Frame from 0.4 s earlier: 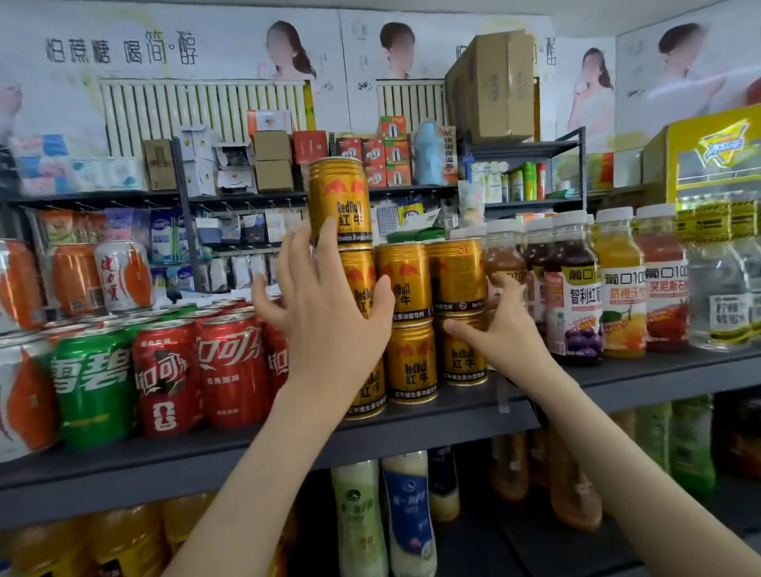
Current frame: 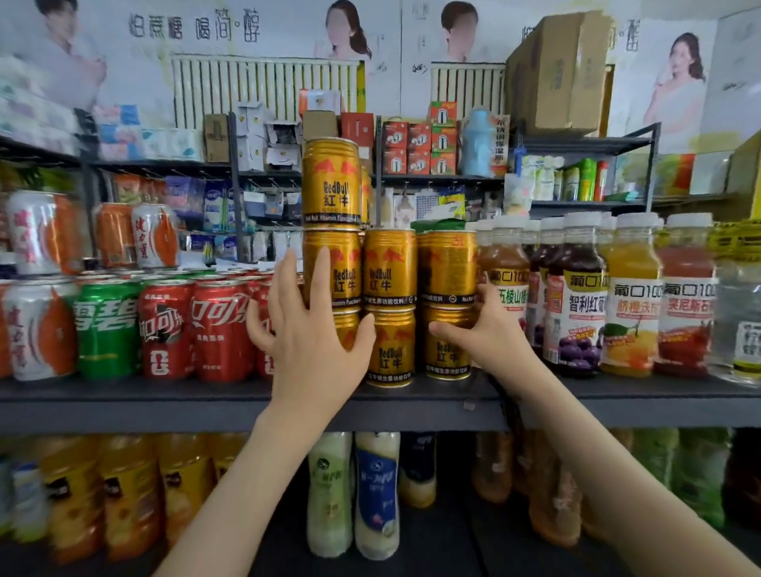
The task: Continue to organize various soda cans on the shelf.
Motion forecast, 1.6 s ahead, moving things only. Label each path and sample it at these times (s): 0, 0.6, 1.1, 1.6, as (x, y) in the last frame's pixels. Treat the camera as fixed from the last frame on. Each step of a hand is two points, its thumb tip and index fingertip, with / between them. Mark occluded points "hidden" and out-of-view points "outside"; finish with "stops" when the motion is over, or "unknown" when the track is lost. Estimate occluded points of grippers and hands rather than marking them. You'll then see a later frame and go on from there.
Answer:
left hand: (369, 313)/(324, 247) (382, 317)/(332, 244) (372, 325)/(331, 250) (363, 334)/(330, 266)
right hand: (429, 323)/(464, 282) (439, 330)/(452, 289) (439, 293)/(458, 273) (437, 304)/(457, 278)

